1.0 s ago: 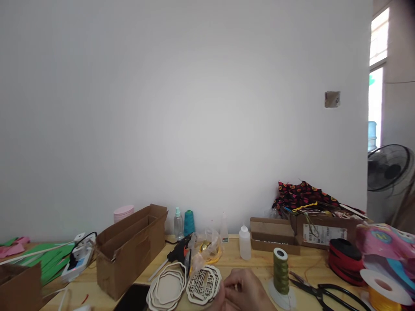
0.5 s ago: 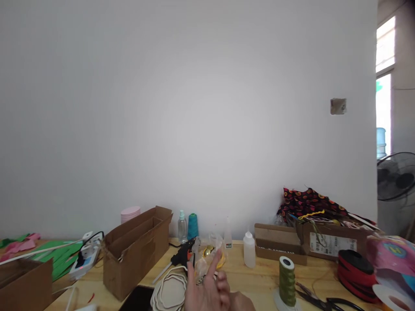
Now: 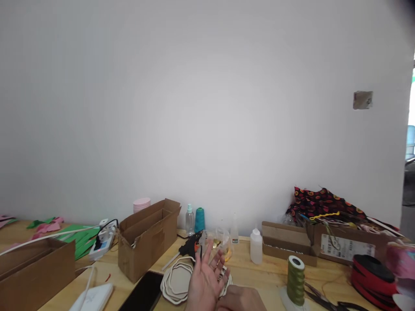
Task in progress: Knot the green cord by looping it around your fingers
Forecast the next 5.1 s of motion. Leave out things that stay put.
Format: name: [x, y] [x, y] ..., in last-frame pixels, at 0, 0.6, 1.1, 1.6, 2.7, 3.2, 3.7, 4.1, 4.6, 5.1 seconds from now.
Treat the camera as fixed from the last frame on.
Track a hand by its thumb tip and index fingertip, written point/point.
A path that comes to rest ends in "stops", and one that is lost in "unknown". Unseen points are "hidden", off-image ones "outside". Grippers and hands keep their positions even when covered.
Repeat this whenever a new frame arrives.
olive green cord: [209, 282] [228, 300] [221, 294] [214, 289] [234, 305] [222, 300] [203, 280] [215, 291] [228, 303] hidden
left hand: [201, 250]/[212, 241] [225, 264]/[233, 288] [234, 278]/outside [189, 254]/[219, 240] [228, 267]/[263, 308] [219, 262]/[248, 305] [184, 253]/[210, 240] [209, 252]/[233, 260] [225, 262]/[241, 286] [233, 279]/outside

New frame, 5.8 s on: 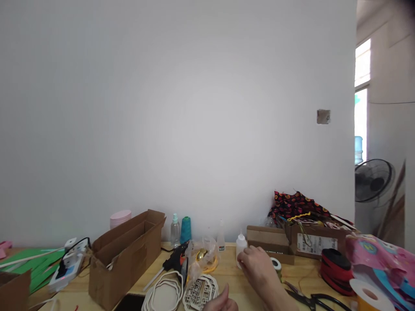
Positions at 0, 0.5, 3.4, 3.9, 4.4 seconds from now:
olive green cord: hidden [237, 251] hidden [204, 288] [227, 304]
left hand: [230, 279]/outside [236, 219]/[237, 238] unknown
right hand: [244, 259]/[240, 265] [273, 204]/[270, 209] unknown

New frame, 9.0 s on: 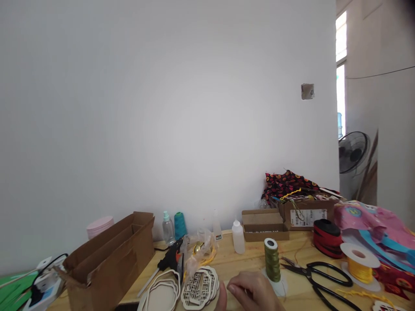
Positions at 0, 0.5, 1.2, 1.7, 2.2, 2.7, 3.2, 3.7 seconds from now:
olive green cord: hidden [201, 290] [222, 300] [229, 310] [204, 293] [207, 292] [227, 305] outside
left hand: [206, 271]/[225, 266] [182, 257]/[206, 244] [218, 259]/[243, 276] [227, 279]/[249, 303] [183, 258]/[208, 244] [189, 257]/[211, 247] [232, 266]/[251, 278] [231, 277]/outside

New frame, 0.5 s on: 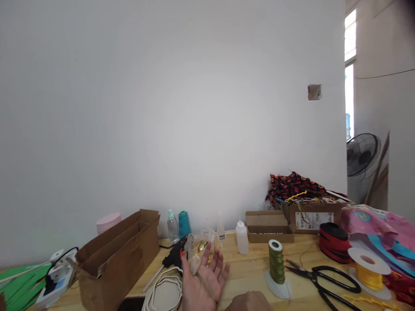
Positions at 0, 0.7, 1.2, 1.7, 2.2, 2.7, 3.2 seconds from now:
olive green cord: [206, 288] [226, 298] [233, 309] [209, 291] [211, 290] [231, 303] outside
left hand: [187, 254]/[210, 243] [222, 258]/[247, 275] [231, 278]/[253, 303] [188, 256]/[212, 243] [193, 255]/[215, 246] [236, 265]/[255, 278] [235, 276]/outside

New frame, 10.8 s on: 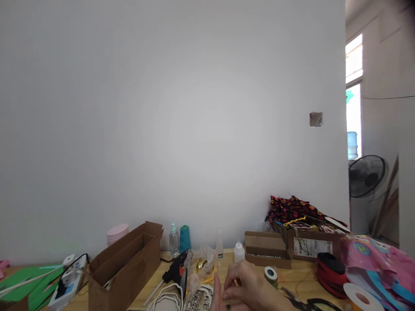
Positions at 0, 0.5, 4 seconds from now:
olive green cord: [228, 307] [211, 291] [208, 298]
left hand: [221, 272]/[245, 275] [196, 259]/[222, 249] [193, 270]/[217, 256]
right hand: [223, 297]/[226, 294] [208, 288]/[215, 254] [211, 289]/[212, 262]

